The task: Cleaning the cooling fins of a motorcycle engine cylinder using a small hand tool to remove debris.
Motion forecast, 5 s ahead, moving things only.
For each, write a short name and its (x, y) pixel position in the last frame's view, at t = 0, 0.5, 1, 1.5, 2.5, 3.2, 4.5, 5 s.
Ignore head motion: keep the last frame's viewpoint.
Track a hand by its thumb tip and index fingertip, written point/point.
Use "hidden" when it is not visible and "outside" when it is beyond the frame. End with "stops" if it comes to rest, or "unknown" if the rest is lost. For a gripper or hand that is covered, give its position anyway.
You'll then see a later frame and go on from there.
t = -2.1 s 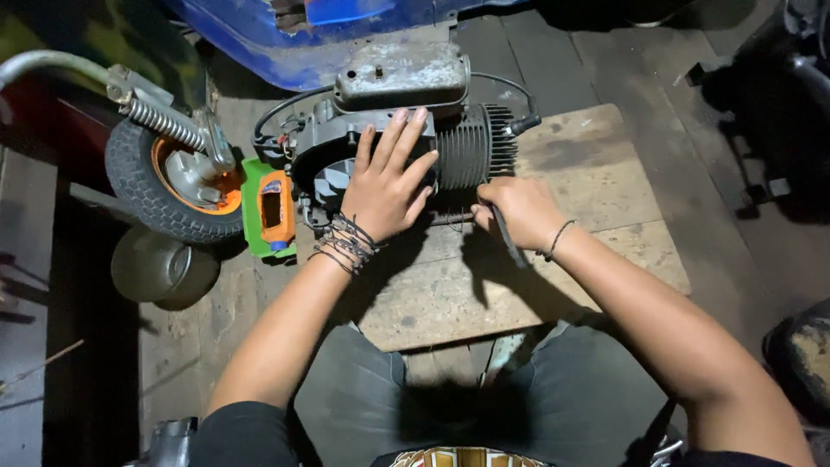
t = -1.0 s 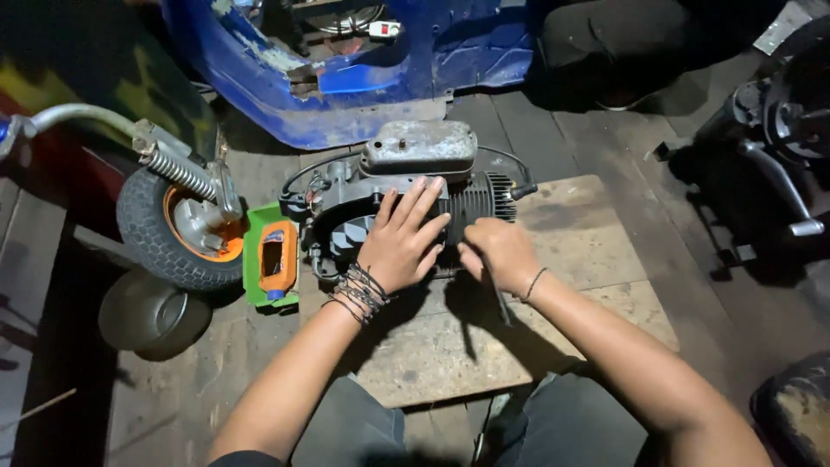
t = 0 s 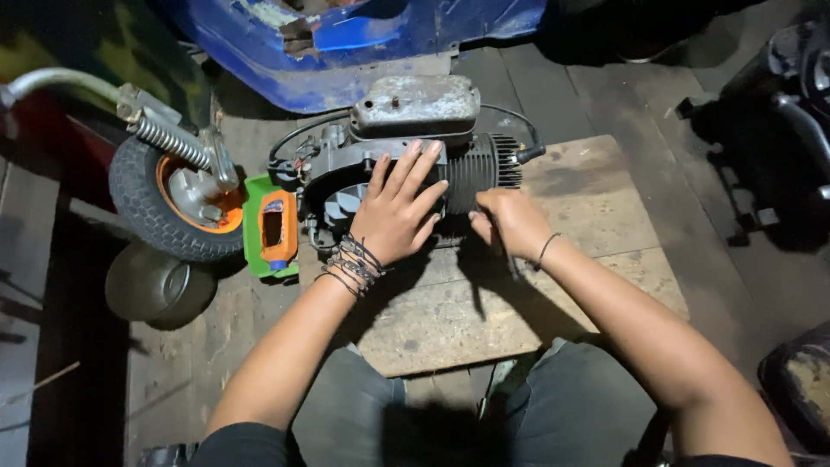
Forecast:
black flat tapered scraper tool: (502, 245) (515, 228) (532, 229) (523, 229) (622, 172) (585, 181) (583, 169) (593, 174)
right hand: (475, 216)/(494, 218) (482, 207)/(501, 210) (496, 194)/(514, 201) (493, 200)/(516, 206) (557, 153)/(535, 155) (526, 167)/(516, 167) (524, 163)/(512, 165) (532, 161)/(522, 161)

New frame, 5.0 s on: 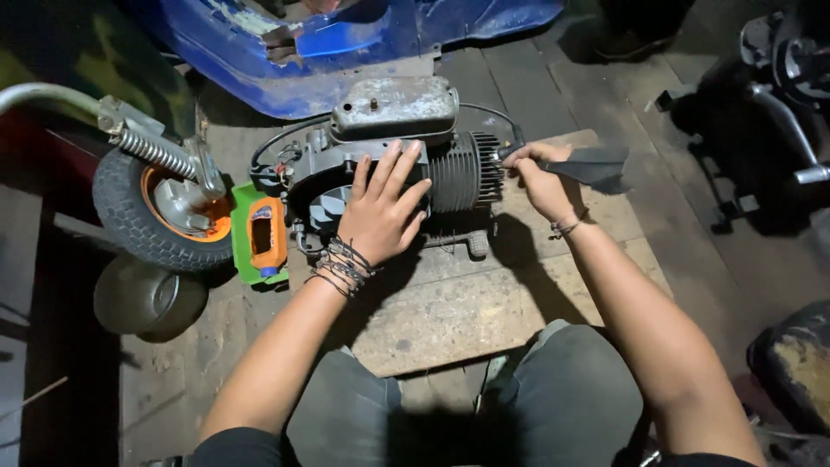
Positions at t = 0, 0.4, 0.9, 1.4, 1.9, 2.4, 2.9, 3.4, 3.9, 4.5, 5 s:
black flat tapered scraper tool: (576, 169) (545, 166) (546, 145) (527, 140) (548, 144) (558, 113) (515, 135) (528, 131) (566, 129) (532, 148) (558, 133)
right hand: (515, 157)/(506, 158) (493, 160)/(486, 165) (510, 155)/(511, 154) (496, 152)/(495, 144) (506, 152)/(506, 137) (510, 136)/(504, 140) (493, 150)/(489, 151) (499, 146)/(495, 145) (512, 125)/(517, 146) (500, 150)/(497, 149) (523, 146)/(529, 159)

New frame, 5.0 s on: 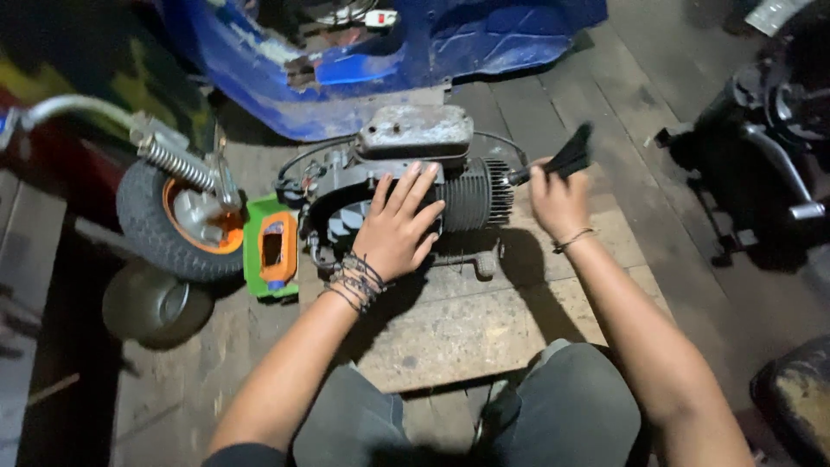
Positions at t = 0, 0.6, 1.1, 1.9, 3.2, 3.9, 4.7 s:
black flat tapered scraper tool: (565, 157) (560, 148) (563, 159) (543, 163) (568, 145) (523, 143) (533, 149)
right hand: (532, 168)/(537, 180) (515, 156)/(518, 168) (517, 167)/(514, 167) (510, 165)/(507, 163) (521, 154)/(516, 156) (504, 156)/(507, 156) (506, 159)/(508, 155)

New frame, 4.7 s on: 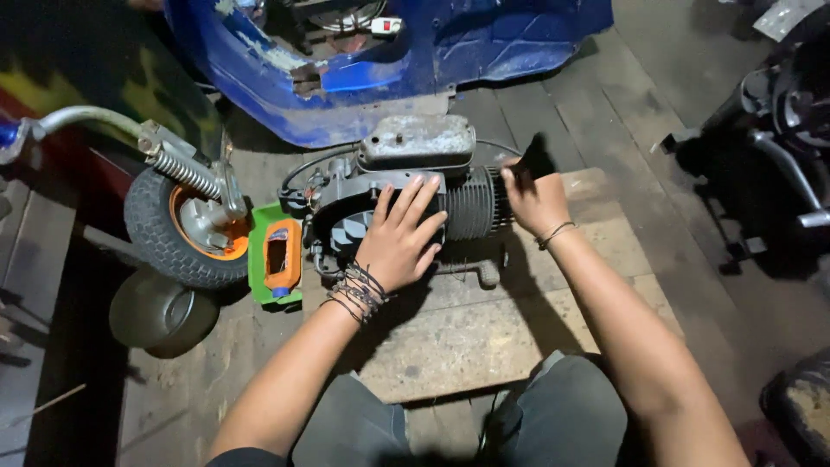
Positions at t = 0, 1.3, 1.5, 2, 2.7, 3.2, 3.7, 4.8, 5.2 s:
black flat tapered scraper tool: (532, 162) (526, 157) (504, 162) (543, 162) (534, 167) (573, 154) (577, 144) (536, 166) (536, 161)
right hand: (505, 172)/(507, 169) (496, 163)/(505, 164) (488, 169)/(495, 167) (508, 170)/(509, 167) (503, 175)/(497, 172) (527, 154)/(526, 166) (512, 164)/(513, 172) (501, 162)/(506, 173) (498, 164)/(505, 171)

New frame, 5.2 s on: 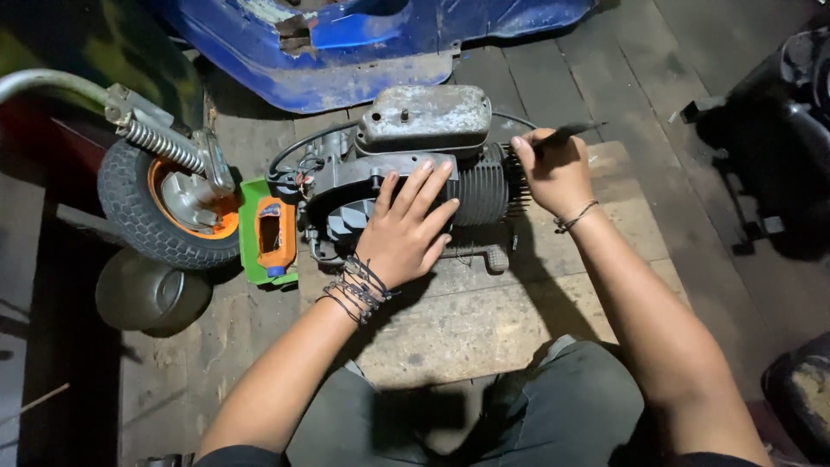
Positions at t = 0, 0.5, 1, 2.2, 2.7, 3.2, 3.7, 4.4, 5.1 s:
black flat tapered scraper tool: (558, 137) (575, 135) (556, 140) (539, 132) (587, 142) (590, 127) (536, 119) (563, 125) (556, 125)
right hand: (513, 140)/(521, 147) (525, 134)/(529, 144) (513, 142)/(518, 149) (506, 143)/(513, 145) (547, 139)/(550, 149) (532, 130)/(532, 141) (507, 135)/(516, 140) (518, 132)/(520, 141) (524, 133)/(536, 141)

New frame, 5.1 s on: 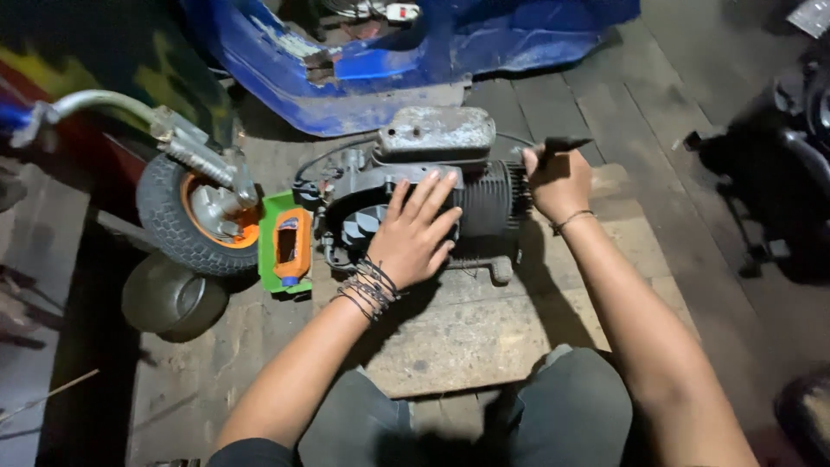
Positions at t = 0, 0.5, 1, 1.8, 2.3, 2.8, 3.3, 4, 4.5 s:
black flat tapered scraper tool: (556, 147) (567, 136) (576, 129) (564, 135) (577, 154) (573, 162) (612, 152) (579, 158) (594, 157)
right hand: (527, 154)/(538, 162) (520, 146)/(521, 155) (535, 158)/(545, 158) (525, 146)/(532, 154) (530, 163)/(530, 174) (530, 170)/(532, 180) (551, 164)/(547, 175) (538, 175)/(546, 186) (538, 174)/(537, 186)

